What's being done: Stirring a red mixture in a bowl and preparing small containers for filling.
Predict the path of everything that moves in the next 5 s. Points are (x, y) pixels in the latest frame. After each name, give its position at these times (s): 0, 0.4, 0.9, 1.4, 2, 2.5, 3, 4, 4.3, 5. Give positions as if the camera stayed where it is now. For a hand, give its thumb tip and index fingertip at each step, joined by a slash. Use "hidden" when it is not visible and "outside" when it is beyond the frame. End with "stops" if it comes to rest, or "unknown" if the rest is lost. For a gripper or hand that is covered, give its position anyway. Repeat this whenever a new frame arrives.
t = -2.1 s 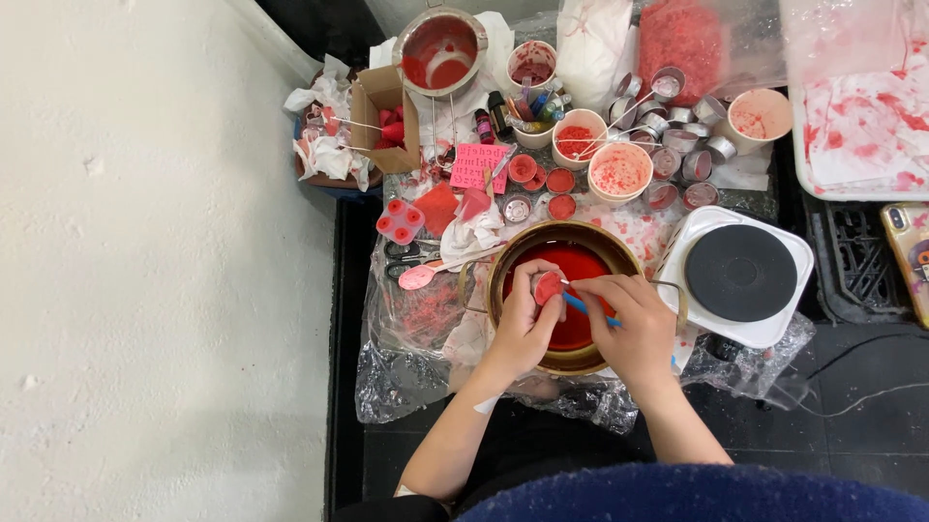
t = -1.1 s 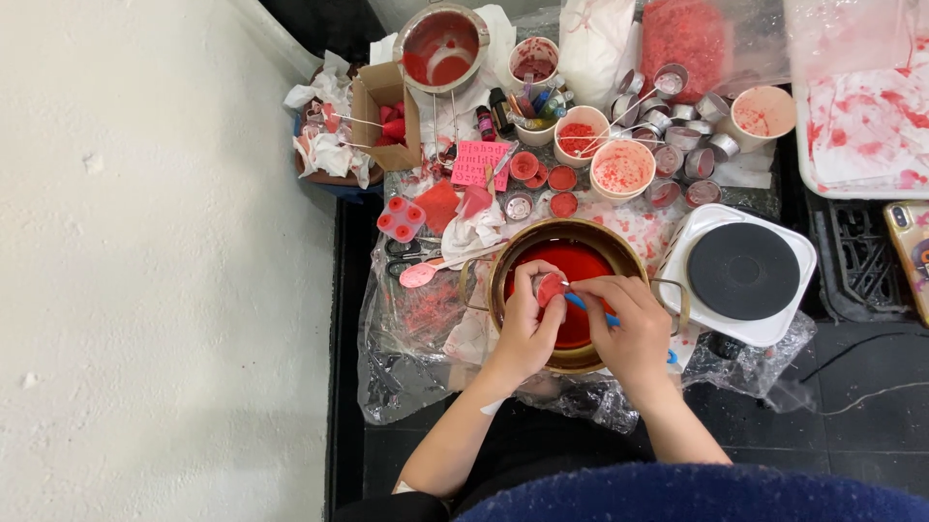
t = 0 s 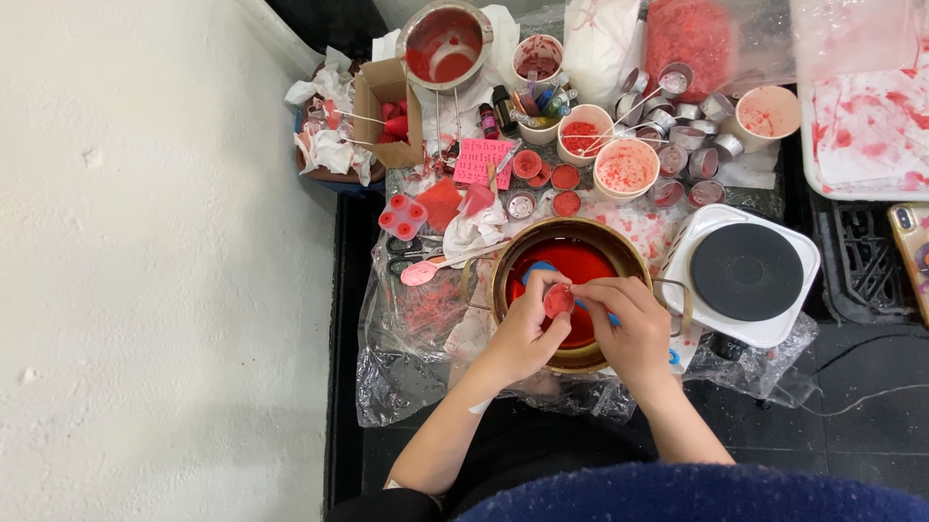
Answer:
small tealight tin with red wax: (557, 300) (559, 308) (554, 317) (551, 321) (559, 310) (545, 281) (556, 277) (555, 287) (558, 287) (562, 292)
left hand: (564, 317)/(562, 282) (560, 325)/(565, 291) (569, 334)/(563, 303) (561, 341)/(562, 307) (567, 333)/(559, 288) (555, 303)/(557, 246) (562, 296)/(565, 253) (564, 299)/(559, 268) (568, 301)/(563, 270) (563, 304)/(568, 276)
right hand: (585, 296)/(579, 286) (588, 304)/(578, 292) (578, 311)/(570, 299) (574, 313)/(564, 302) (592, 302)/(582, 288) (606, 293)/(586, 268) (589, 291)/(584, 277) (589, 292)/(581, 281) stops

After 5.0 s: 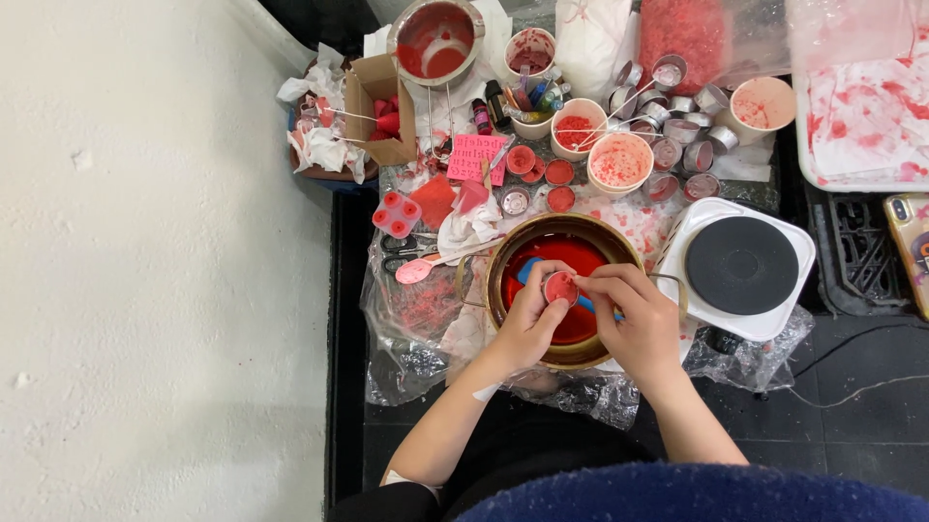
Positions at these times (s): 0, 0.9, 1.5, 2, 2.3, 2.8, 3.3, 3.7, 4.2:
small tealight tin with red wax: (560, 289) (538, 282) (549, 285) (553, 283) (551, 285) (549, 292) (550, 296) (543, 293) (544, 301)
left hand: (562, 300)/(567, 272) (554, 288)/(544, 262) (541, 282)/(567, 266) (538, 278)/(563, 269) (535, 279)/(562, 273) (527, 278)/(561, 285) (530, 282)/(564, 290) (522, 275)/(558, 282) (536, 281)/(560, 289)

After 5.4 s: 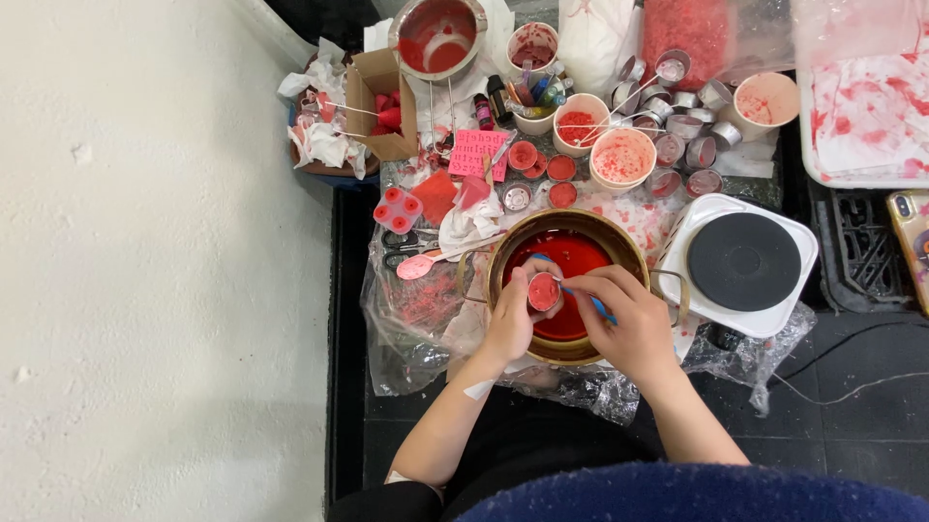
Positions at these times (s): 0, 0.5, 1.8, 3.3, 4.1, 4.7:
small tealight tin with red wax: (543, 291) (547, 300) (550, 296) (552, 311) (553, 328) (545, 302)
left hand: (516, 268)/(557, 282) (522, 275)/(557, 289) (532, 273)/(562, 286) (543, 277)/(573, 290) (560, 301)/(565, 327) (542, 268)/(561, 306)
right hand: (579, 296)/(570, 280) (580, 298)/(571, 285) (584, 297)/(572, 283) (580, 306)/(568, 294) (585, 316)/(563, 308) (612, 284)/(603, 267)

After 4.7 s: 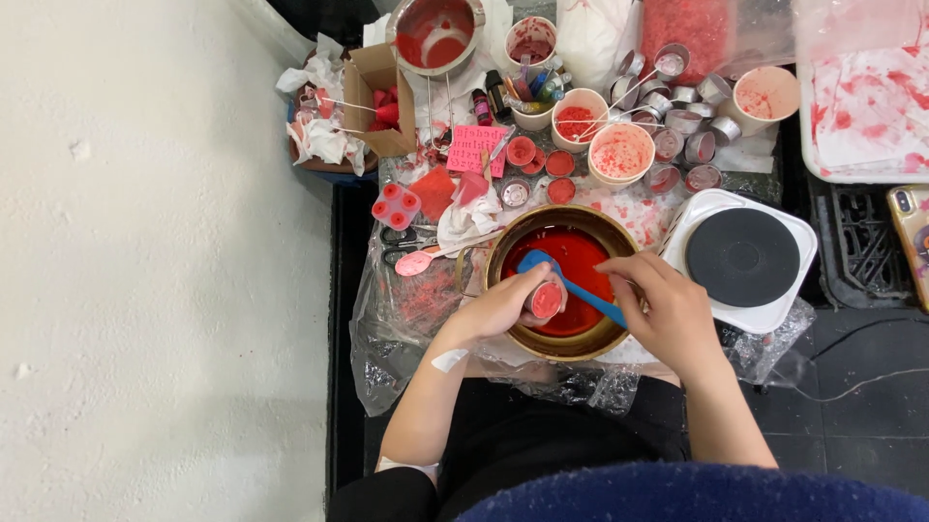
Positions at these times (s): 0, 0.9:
left hand: (543, 265)/(562, 303) (543, 270)/(556, 274)
right hand: (613, 281)/(604, 264) (580, 283)/(578, 269)

